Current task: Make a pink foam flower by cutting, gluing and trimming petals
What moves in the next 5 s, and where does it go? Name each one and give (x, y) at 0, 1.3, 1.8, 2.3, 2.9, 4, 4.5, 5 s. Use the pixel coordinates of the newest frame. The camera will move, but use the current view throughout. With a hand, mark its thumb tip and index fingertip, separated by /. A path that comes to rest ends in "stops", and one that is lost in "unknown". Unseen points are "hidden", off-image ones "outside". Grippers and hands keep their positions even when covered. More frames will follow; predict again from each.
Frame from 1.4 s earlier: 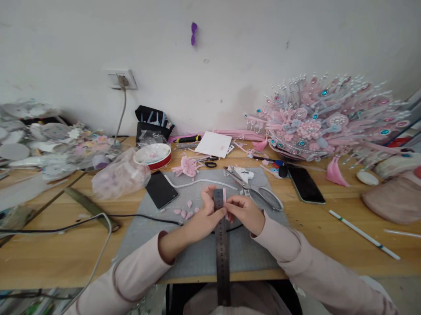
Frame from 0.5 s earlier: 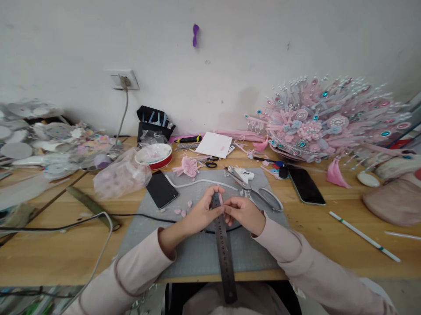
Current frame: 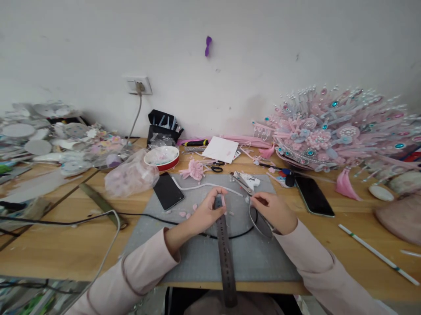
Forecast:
steel ruler: (224, 249) (223, 226) (222, 227) (221, 223) (230, 247) (224, 254) (222, 250) (222, 249)
left hand: (228, 206)/(226, 195) (219, 208)/(222, 194) (219, 213)/(224, 199) (222, 205)/(220, 189) (233, 205)/(227, 199) (225, 195)/(223, 202) (224, 193)/(221, 203) (224, 194)/(224, 201)
right hand: (249, 200)/(248, 205) (195, 159)/(194, 156) (195, 151)/(194, 149) (197, 158)/(201, 159) (226, 193)/(228, 195) (218, 206)/(224, 212) stops

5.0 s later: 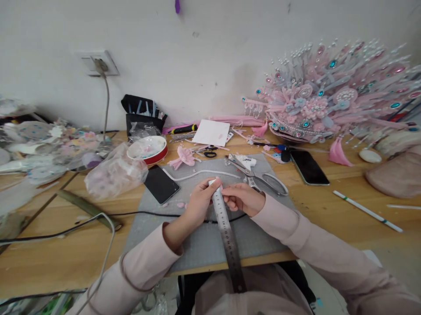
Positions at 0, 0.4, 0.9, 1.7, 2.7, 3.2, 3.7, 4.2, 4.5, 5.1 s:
steel ruler: (227, 234) (229, 234) (228, 234) (226, 234) (223, 235) (221, 236) (220, 237) stops
left hand: (222, 180)/(223, 187) (222, 180)/(221, 185) (219, 179)/(219, 185) (219, 179)/(218, 186) (218, 179)/(219, 185) (211, 174)/(223, 184) (210, 175)/(223, 186) (218, 181)/(219, 187) stops

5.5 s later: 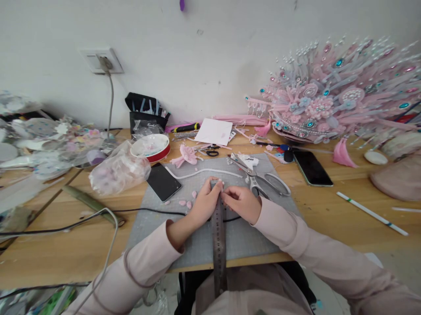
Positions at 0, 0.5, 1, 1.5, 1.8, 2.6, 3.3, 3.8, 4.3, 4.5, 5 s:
steel ruler: (219, 237) (220, 232) (221, 234) (230, 223) (232, 231) (231, 238) (229, 232) (228, 230) (228, 230) (228, 231) (223, 234)
small pink foam petal strip: (222, 186) (224, 181) (226, 182) (229, 177) (225, 180) (223, 184) stops
left hand: (221, 181)/(221, 186) (224, 186)/(214, 176) (224, 184)/(226, 179) (218, 181)/(214, 165) (223, 181)/(225, 180) (223, 189)/(222, 179) (220, 179)/(214, 177) (221, 179)/(224, 184) (215, 178)/(222, 182) (218, 179)/(222, 185) (224, 182)/(221, 187)
right hand: (220, 195)/(224, 202) (222, 188)/(227, 197) (222, 186)/(228, 196) (226, 185)/(227, 193) (224, 188)/(226, 195) (224, 193)/(226, 200) (224, 190)/(227, 198) (223, 190)/(225, 196) (223, 190)/(226, 196) (223, 190)/(226, 196) (219, 191)/(225, 199)

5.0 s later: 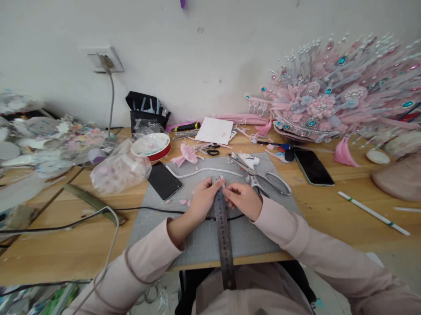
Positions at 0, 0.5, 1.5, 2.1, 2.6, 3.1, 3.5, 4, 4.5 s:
small pink foam petal strip: (222, 183) (224, 186) (224, 180) (224, 186) (225, 194) (225, 194) (225, 190) (227, 185) (226, 183)
left hand: (224, 181)/(222, 186) (225, 180)/(223, 189) (227, 180)/(227, 188) (221, 181)/(220, 187) (225, 192)/(222, 198) (226, 193)/(224, 192) (226, 188)/(227, 188) (230, 184)/(230, 188) (227, 182)/(226, 186)
right hand: (219, 190)/(226, 198) (230, 179)/(234, 191) (227, 190)/(230, 194) (228, 183)/(230, 189) (227, 188)/(227, 194) (227, 189)/(225, 193) (227, 186)/(227, 191) (230, 181)/(229, 186) (236, 177)/(233, 179)

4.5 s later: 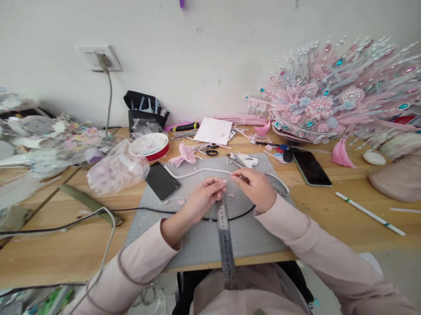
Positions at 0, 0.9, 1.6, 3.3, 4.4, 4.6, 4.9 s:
large silver scissors: (250, 171) (254, 171) (235, 178) hidden (228, 186) stops
small pink foam petal strip: (224, 184) (213, 175) (209, 175) (203, 165) (202, 167) stops
left hand: (225, 182)/(225, 187) (215, 173)/(214, 176) (210, 179)/(207, 180) (202, 167)/(205, 170) (205, 174)/(204, 177) (202, 165)/(204, 176) (202, 169)/(201, 174)
right hand: (234, 177)/(231, 179) (256, 181)/(258, 181) (239, 198)/(243, 174) unknown

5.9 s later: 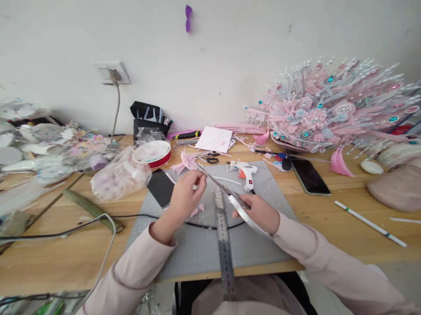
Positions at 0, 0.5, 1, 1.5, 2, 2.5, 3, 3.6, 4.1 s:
right hand: (230, 212)/(234, 216) (232, 214)/(236, 215) (231, 215)/(235, 215) (230, 223)/(231, 206) (229, 223)/(235, 201) (229, 218)/(234, 206) (229, 217)/(236, 211) (232, 210)/(238, 207) (233, 209)/(236, 207)

